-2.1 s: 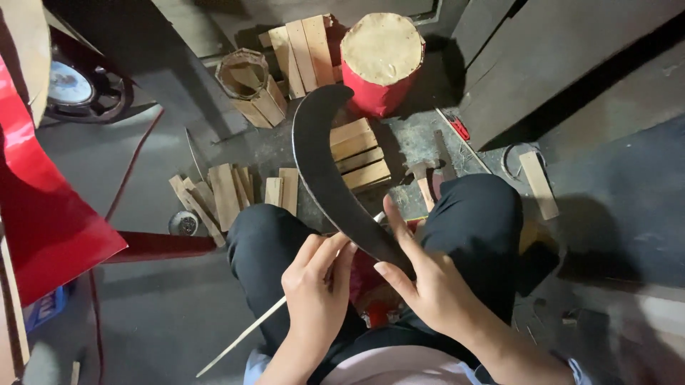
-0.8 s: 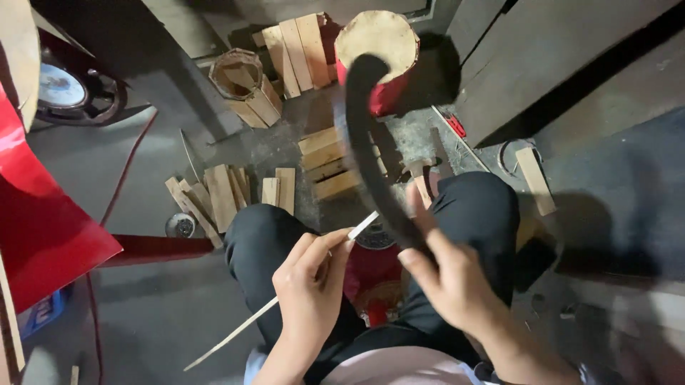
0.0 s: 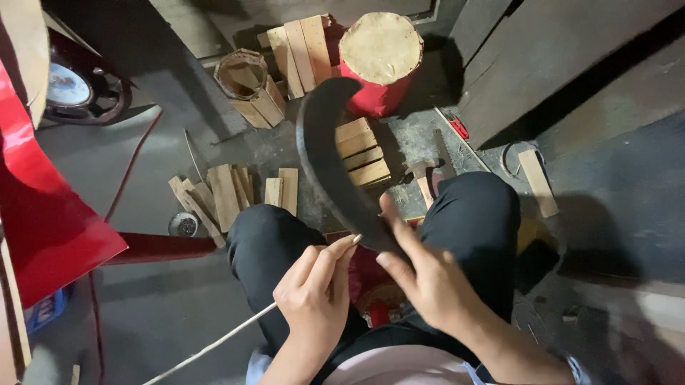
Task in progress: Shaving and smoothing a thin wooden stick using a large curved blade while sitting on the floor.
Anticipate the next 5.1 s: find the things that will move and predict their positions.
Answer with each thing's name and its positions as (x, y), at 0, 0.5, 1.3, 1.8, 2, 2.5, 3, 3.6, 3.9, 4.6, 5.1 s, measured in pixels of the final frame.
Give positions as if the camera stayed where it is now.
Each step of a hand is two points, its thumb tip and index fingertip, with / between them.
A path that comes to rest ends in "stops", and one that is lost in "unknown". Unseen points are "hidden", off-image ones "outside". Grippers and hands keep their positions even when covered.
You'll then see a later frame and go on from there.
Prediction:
large curved black blade: (326, 171) (322, 177) (441, 112) (313, 184) (316, 181) (333, 170) (323, 175) (305, 186) (307, 187) (367, 163) (319, 183)
thin wooden stick: (270, 308) (265, 303) (255, 317) (265, 307) (269, 305) (279, 305) (278, 306) (295, 310) (297, 307) (293, 307) (292, 309)
left hand: (344, 250)/(347, 240) (341, 254)/(346, 234) (327, 256)/(331, 240) (337, 257)/(342, 245) (337, 258)/(342, 245) (345, 254)/(351, 233) (346, 256)/(352, 240) (346, 263)/(353, 251) (346, 256)/(352, 247) (350, 257)/(358, 234) (348, 262)/(354, 243)
right hand: (388, 252)/(396, 196) (386, 272)/(388, 215) (445, 208)/(459, 154) (378, 277)/(385, 210) (380, 273)/(386, 208) (392, 249)/(398, 190) (393, 272)/(404, 208) (380, 274)/(385, 208) (381, 270)/(386, 208) (419, 263)/(423, 233) (386, 267)/(391, 208)

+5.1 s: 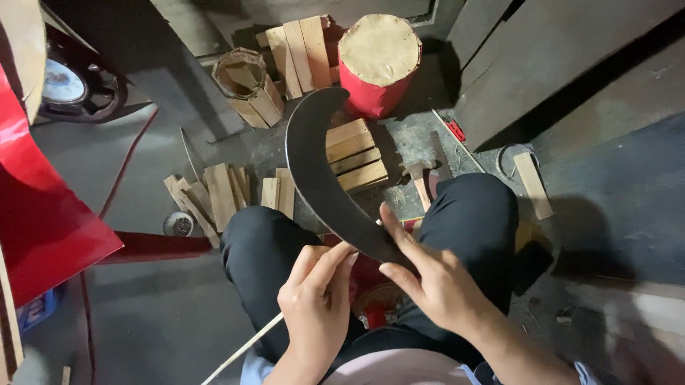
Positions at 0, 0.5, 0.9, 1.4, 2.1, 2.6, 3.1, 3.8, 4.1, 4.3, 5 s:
large curved black blade: (318, 182) (447, 134) (299, 187) (300, 189) (331, 170) (307, 172) (392, 143) (294, 190) (296, 188) (456, 98) (299, 186)
thin wooden stick: (290, 308) (287, 309) (289, 305) (287, 307) (282, 313) (282, 317) (288, 310) (298, 317) (298, 318) (295, 318) (303, 317)
left hand: (346, 261)/(353, 242) (338, 260)/(349, 240) (336, 262)/(344, 252) (336, 261)/(338, 246) (344, 256)/(347, 239) (336, 262)/(338, 247) (342, 252)/(348, 241) (350, 265)/(359, 254) (350, 259)/(357, 254) (345, 259)/(356, 252) (349, 262)/(359, 260)
right hand: (385, 266)/(390, 207) (461, 238)/(462, 242) (382, 276)/(384, 212) (380, 276)/(378, 215) (398, 270)/(402, 209) (389, 257)/(391, 206) (425, 245)/(428, 219) (374, 274)/(378, 206) (376, 264)/(375, 204) (464, 196)/(478, 144) (375, 271)/(377, 205)

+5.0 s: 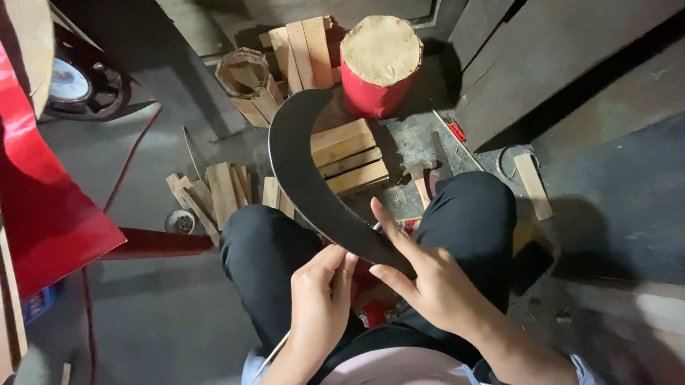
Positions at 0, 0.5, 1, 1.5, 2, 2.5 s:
large curved black blade: (302, 184) (310, 180) (368, 164) (297, 189) (479, 83) (518, 143)
thin wooden stick: (305, 313) (306, 311) (305, 309) (302, 312) (291, 314) (287, 303)
left hand: (350, 260)/(361, 258) (354, 257)/(362, 252) (356, 255)/(368, 257) (344, 261)/(352, 267) (332, 260)/(345, 277) (328, 251)/(334, 248)
right hand: (377, 269)/(378, 203) (381, 264)/(380, 207) (421, 252)/(429, 191) (372, 264)/(374, 203) (481, 186)/(494, 135) (520, 210)/(534, 173)

